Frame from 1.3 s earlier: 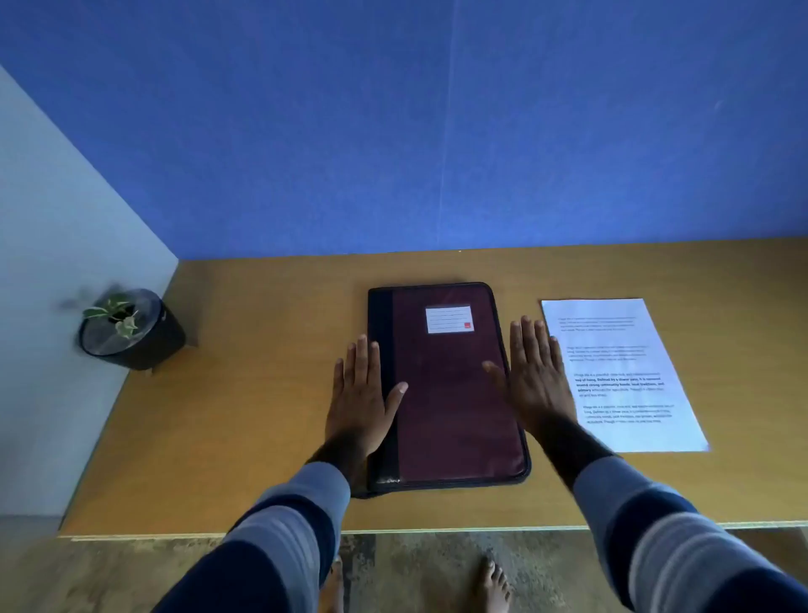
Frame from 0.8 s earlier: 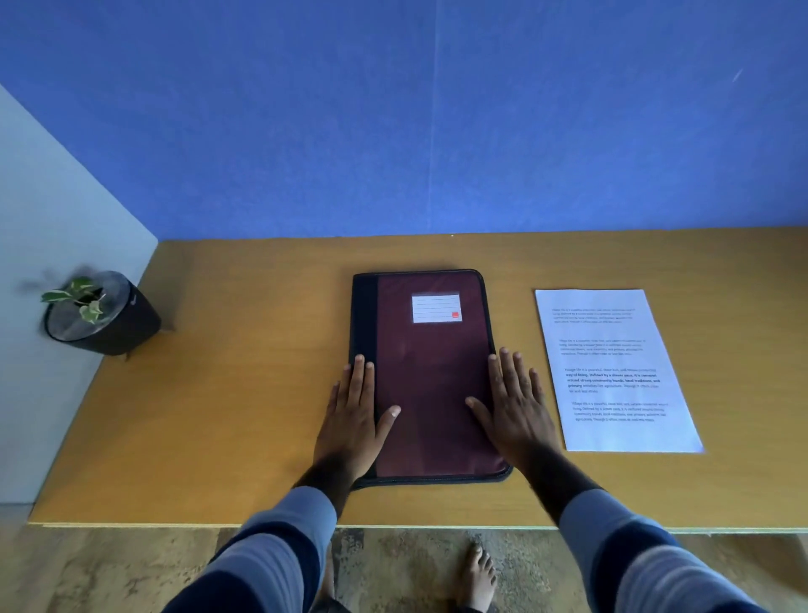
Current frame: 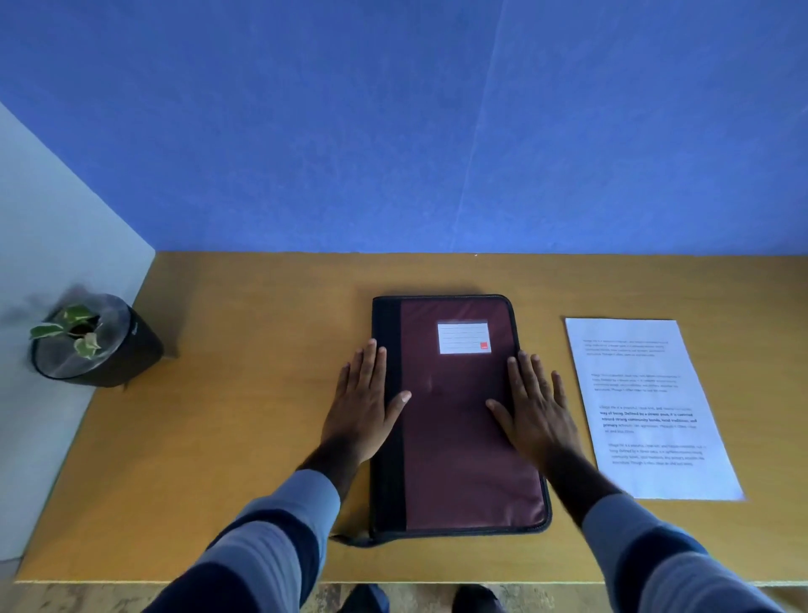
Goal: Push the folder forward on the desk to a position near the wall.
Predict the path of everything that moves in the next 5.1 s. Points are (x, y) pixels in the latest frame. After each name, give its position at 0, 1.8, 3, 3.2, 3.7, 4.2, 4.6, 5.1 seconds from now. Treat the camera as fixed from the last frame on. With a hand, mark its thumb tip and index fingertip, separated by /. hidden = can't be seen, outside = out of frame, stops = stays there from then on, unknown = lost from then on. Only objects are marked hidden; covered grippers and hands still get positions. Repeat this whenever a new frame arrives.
left hand: (403, 390)/(376, 347) (390, 287)/(392, 286) (499, 288)/(502, 286) (518, 291)/(505, 292) (503, 299)/(501, 297) (501, 298)/(506, 296) (500, 299)/(508, 299) (504, 296)/(504, 293)
right hand: (491, 397)/(517, 359) (491, 333)/(514, 312) (495, 334)/(515, 307) (517, 324)/(520, 308) (522, 316)/(513, 305) (530, 318)/(519, 313) (535, 350)/(522, 346) (547, 404)/(536, 400)

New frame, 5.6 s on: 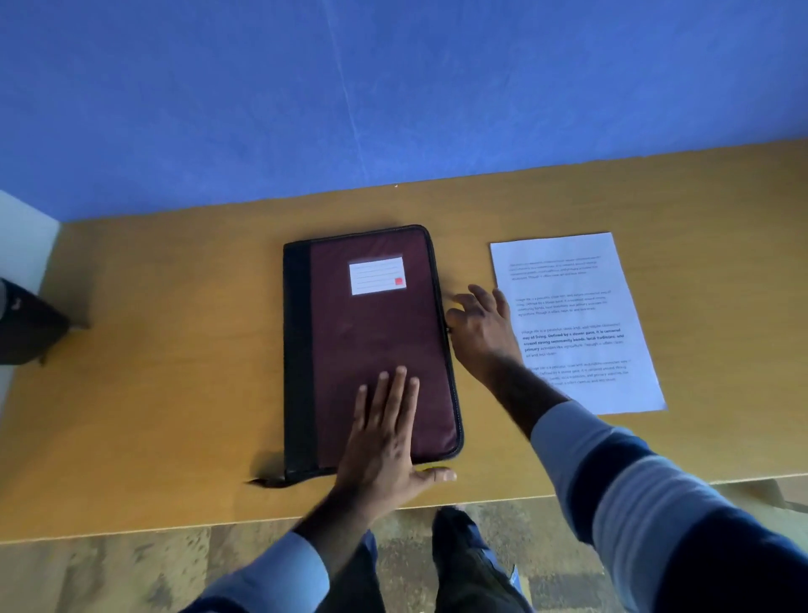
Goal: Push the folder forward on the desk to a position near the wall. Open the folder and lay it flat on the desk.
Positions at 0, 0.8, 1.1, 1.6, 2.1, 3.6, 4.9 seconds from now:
maroon zippered folder: (369, 345) (366, 347) (365, 350) (359, 352) (355, 353) (358, 349) (316, 355)
left hand: (453, 470)/(409, 378) (442, 466)/(399, 385) (441, 464)/(398, 384) (341, 475)/(292, 408) (338, 477)/(293, 412) (281, 496)/(276, 427) (255, 379)/(262, 362)
right hand: (465, 325)/(453, 321) (477, 406)/(468, 403) (489, 449)/(473, 445) (464, 480)/(457, 471) (403, 493)/(394, 503) (283, 501)/(279, 510) (353, 410)/(359, 405)

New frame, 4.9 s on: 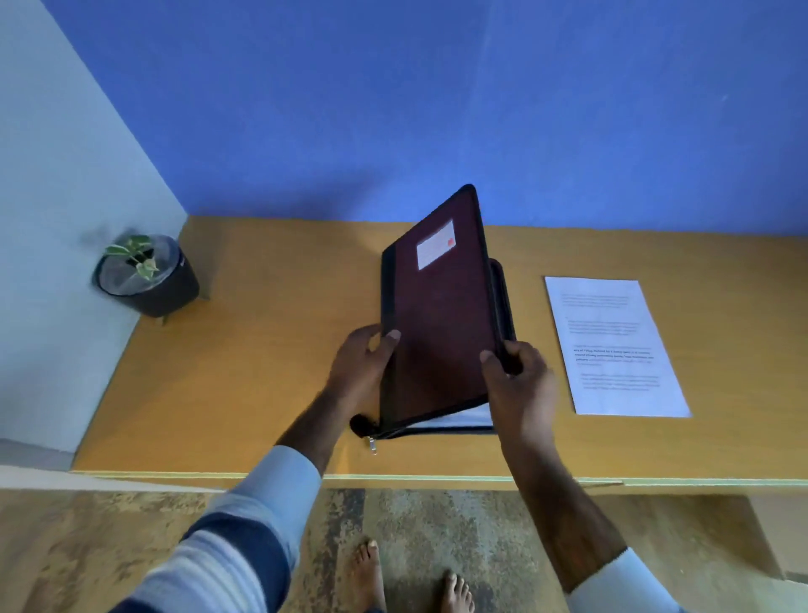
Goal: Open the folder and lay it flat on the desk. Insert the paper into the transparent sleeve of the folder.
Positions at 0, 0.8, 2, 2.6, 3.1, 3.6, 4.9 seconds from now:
maroon zippered folder: (439, 324) (372, 340) (382, 347) stops
left hand: (397, 332)/(389, 327) (251, 307)/(237, 283) (260, 356)/(237, 340) (430, 364)/(410, 327) (431, 366)/(410, 330) (510, 353)/(497, 314) (577, 380)/(574, 321)
right hand: (486, 354)/(492, 350) (441, 370)/(455, 355) (516, 383)/(529, 385) (463, 367)/(485, 336) (469, 372)/(487, 341) (583, 324)/(586, 309) (653, 333)/(646, 329)

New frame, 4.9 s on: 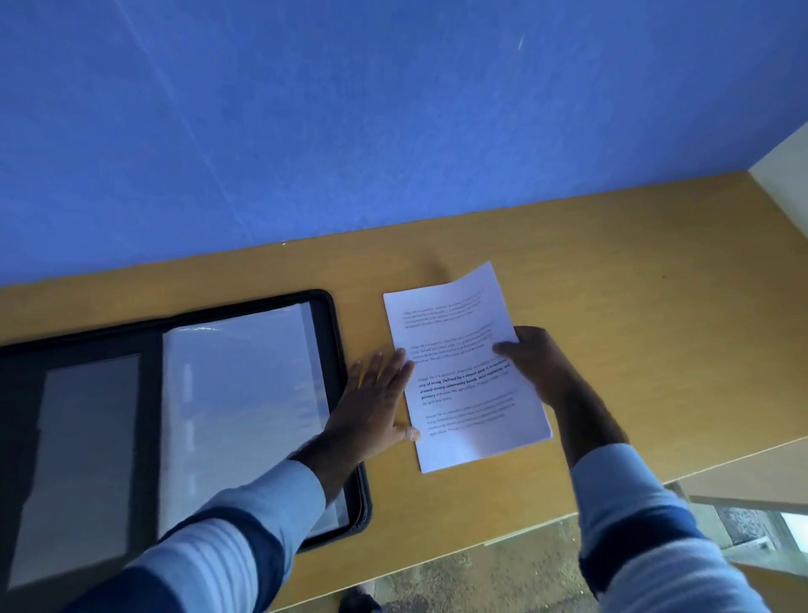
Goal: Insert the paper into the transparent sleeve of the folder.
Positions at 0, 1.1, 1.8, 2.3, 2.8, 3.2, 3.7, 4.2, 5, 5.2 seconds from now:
printed white paper sheets: (465, 369) (474, 302) (479, 317) (476, 324) (331, 286) (281, 233) (217, 182) (173, 207) (166, 244) (173, 246)
left hand: (418, 430)/(409, 355) (428, 298)/(438, 279) (437, 304)/(445, 291) (429, 311)/(438, 302) (240, 251)/(260, 262) (210, 346)/(209, 319) (205, 330)/(210, 324) (222, 331)/(226, 331) (253, 328)/(258, 324) (249, 331)/(260, 325)
right hand: (498, 351)/(491, 347) (512, 330)/(507, 310) (522, 332)/(516, 312) (519, 343)/(514, 323) (395, 298)/(384, 295) (336, 234)/(354, 244) (287, 183)/(288, 192) (238, 193)/(241, 199) (227, 227)/(239, 230) (230, 228)/(243, 232)

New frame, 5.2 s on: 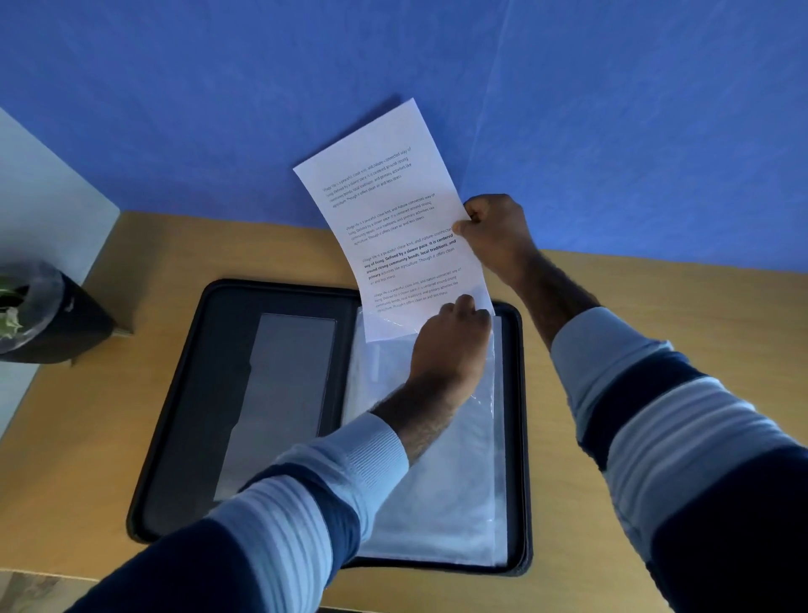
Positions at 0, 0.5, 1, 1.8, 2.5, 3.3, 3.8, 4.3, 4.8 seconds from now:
printed white paper sheets: (401, 231) (401, 246) (411, 253) (425, 300) (418, 356) (416, 380) (412, 397) (411, 407) (411, 420)
left hand: (459, 339)/(471, 336) (465, 332)/(479, 319) (468, 296)/(476, 303) (419, 314)/(430, 323) (427, 311)/(429, 320) (430, 310)/(428, 311) (430, 314)/(422, 314) (432, 323)/(429, 319) (434, 325)/(427, 324)
right hand: (462, 227)/(471, 235) (465, 238)/(467, 249) (473, 264)/(482, 271) (466, 286)/(465, 289) (484, 317)/(479, 310) (489, 322)/(486, 326) (485, 316)/(477, 317) stops

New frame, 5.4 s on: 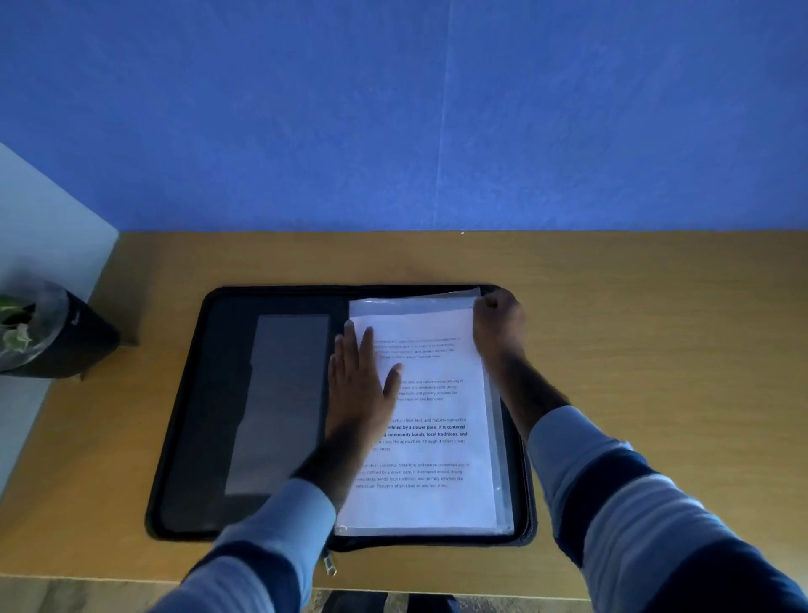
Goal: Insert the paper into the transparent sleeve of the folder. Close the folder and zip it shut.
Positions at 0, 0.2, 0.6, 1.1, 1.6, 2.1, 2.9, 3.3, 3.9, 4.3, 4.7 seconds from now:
maroon zippered folder: (341, 407) (341, 407) (341, 407) (341, 407) (344, 414) (319, 432) (357, 455) (416, 428) (443, 411) (441, 406) (443, 398)
left hand: (397, 369)/(368, 333) (399, 382)/(368, 344) (401, 387)/(371, 345) (202, 447)/(154, 434) (169, 420)/(169, 417) (47, 395)/(155, 385) (243, 446)/(309, 431) (356, 470)/(374, 452) (389, 494)/(359, 439) (386, 495)/(366, 439) (355, 494)/(359, 449)
right hand: (487, 310)/(480, 306) (443, 335)/(457, 302) (445, 359)/(473, 323) (445, 358)/(473, 324) (450, 415)/(481, 373) (292, 462)/(332, 411) (220, 489)/(270, 408) (417, 476)/(399, 434) (536, 484)/(537, 471) (537, 496)/(545, 448) (526, 478)/(547, 448)

